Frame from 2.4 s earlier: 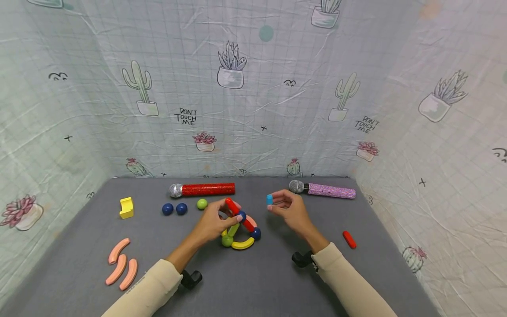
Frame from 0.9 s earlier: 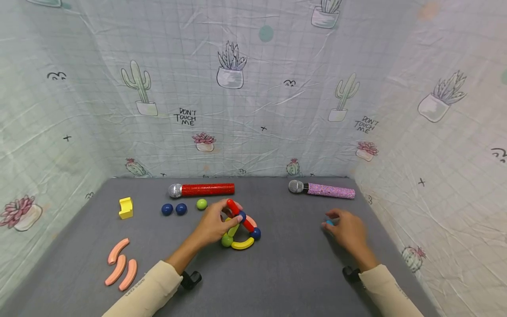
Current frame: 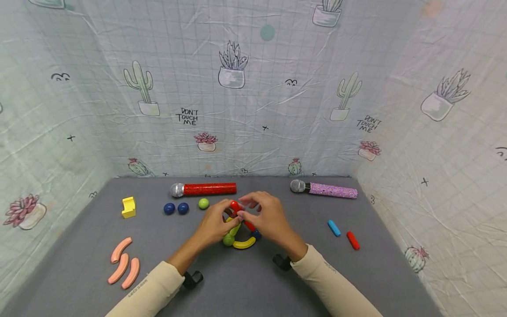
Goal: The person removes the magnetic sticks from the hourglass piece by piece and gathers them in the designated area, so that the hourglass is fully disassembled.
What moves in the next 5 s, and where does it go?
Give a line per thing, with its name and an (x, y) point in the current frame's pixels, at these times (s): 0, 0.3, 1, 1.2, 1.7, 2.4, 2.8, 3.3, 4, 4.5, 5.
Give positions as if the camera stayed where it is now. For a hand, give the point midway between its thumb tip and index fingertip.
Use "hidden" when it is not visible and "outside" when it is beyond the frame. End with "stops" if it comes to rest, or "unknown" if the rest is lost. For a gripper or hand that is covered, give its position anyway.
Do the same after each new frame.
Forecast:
red short stick: (236, 207) (234, 206) (269, 205) (288, 207) (322, 219) (325, 223) stops
dark blue ball: (243, 215) (243, 215) (243, 215) (243, 215) (243, 215) (243, 215) (243, 215) (243, 215) (242, 215) (233, 209) (195, 210)
left hand: (241, 215) (239, 215) (243, 215) (243, 216) (241, 219) (242, 219) (242, 220) (241, 219) (240, 219) (232, 213) (195, 212)
right hand: (237, 208) (231, 206) (266, 199) (285, 204) (318, 216) (298, 211) (254, 214) (236, 220) stops

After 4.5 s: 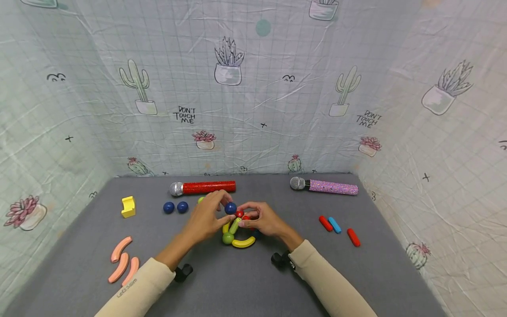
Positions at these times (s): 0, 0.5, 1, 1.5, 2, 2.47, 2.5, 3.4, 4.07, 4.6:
dark blue ball: (231, 208) (194, 209) stops
red short stick: (246, 217) (246, 217) (246, 217) (246, 217) (247, 221) (248, 219) (248, 219) (310, 216) (315, 219) (319, 221)
left hand: (231, 211) (194, 210) (191, 210) (207, 212) (228, 235) (229, 238) stops
right hand: (235, 218) (235, 219) (235, 219) (237, 219) (246, 227) (247, 224) (247, 224) (310, 220) (296, 216) (247, 226)

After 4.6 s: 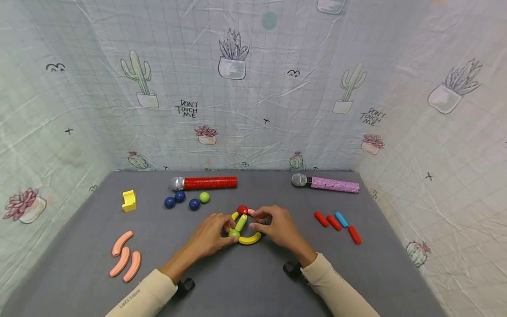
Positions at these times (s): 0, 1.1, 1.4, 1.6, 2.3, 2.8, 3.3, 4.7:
light green short stick: (241, 223) (278, 212) (302, 216) (311, 219) (317, 218) stops
red short stick: (242, 210) (242, 210) (242, 210) (242, 210) (242, 210) (242, 209) (270, 209) (310, 218)
right hand: (249, 223) (277, 211) (302, 214) (310, 216) (269, 211) (238, 212) (266, 206) (245, 233)

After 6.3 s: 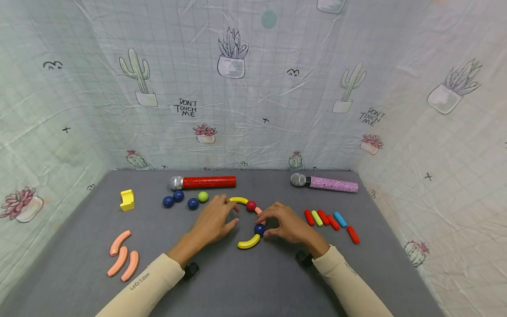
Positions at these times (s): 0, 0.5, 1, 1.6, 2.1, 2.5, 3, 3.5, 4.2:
yellow curved stick: (250, 243) (251, 241) (234, 244) (168, 245) (146, 252) (142, 257) stops
yellow curved stick: (239, 200) (239, 200) (239, 200) (239, 200) (257, 204) (259, 209) hidden hidden hidden
pink curved stick: (259, 211) (260, 212) (261, 217) (262, 223) (262, 233) (253, 241) (245, 248) (240, 248) (238, 249)
dark blue ball: (259, 229) (259, 230) (254, 234) (254, 234) (248, 241) (236, 243) (229, 244) (204, 226) (183, 204)
red ball: (251, 206) (251, 206) (251, 206) (258, 210) (262, 218) (260, 226) (257, 236) (254, 239) (253, 241)
light green ball: (229, 203) (234, 199) (234, 199) (234, 199) (245, 200) (251, 203) (259, 211) (261, 214) (263, 215)
left hand: (237, 218) (250, 243) (236, 245) (171, 246) (151, 251) (201, 242) (234, 249) (209, 228) (184, 205)
right hand: (257, 231) (257, 230) (253, 234) (259, 216) (260, 221) (256, 229) (252, 239) (250, 242) (251, 243)

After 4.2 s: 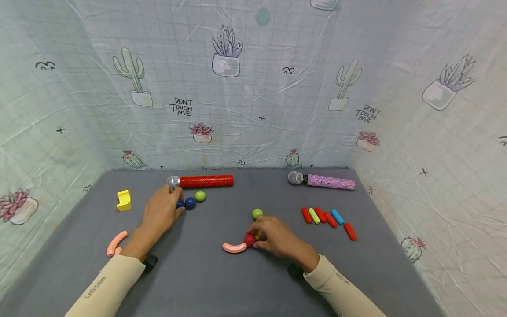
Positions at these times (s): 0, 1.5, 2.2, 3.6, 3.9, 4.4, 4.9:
yellow curved stick: hidden (260, 235) (257, 240) (238, 247) stops
pink curved stick: (234, 248) (213, 246) (156, 248) (150, 255) stops
red ball: (250, 240) (247, 243) (241, 241) (220, 234) (211, 208) (211, 200) (213, 201)
light green ball: (257, 214) hidden hidden (254, 240) stops
left hand: (181, 205) (216, 247) (160, 250) (226, 237) (216, 211) (214, 201) (236, 233)
right hand: (248, 242) (254, 238) (260, 236) (246, 250) (246, 249) stops

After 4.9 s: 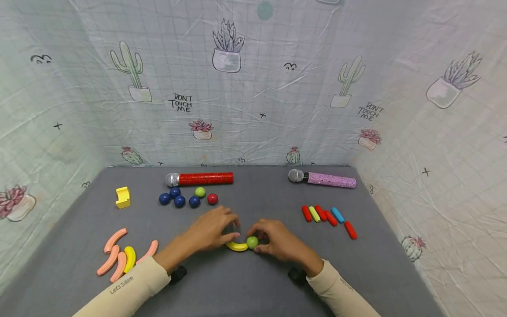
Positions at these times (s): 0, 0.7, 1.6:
yellow curved stick: (237, 247) (225, 248) (165, 242)
light green ball: (252, 242) (251, 241) (240, 224)
left hand: (236, 232) (230, 248) (168, 246)
right hand: (248, 245) (248, 244) (237, 227)

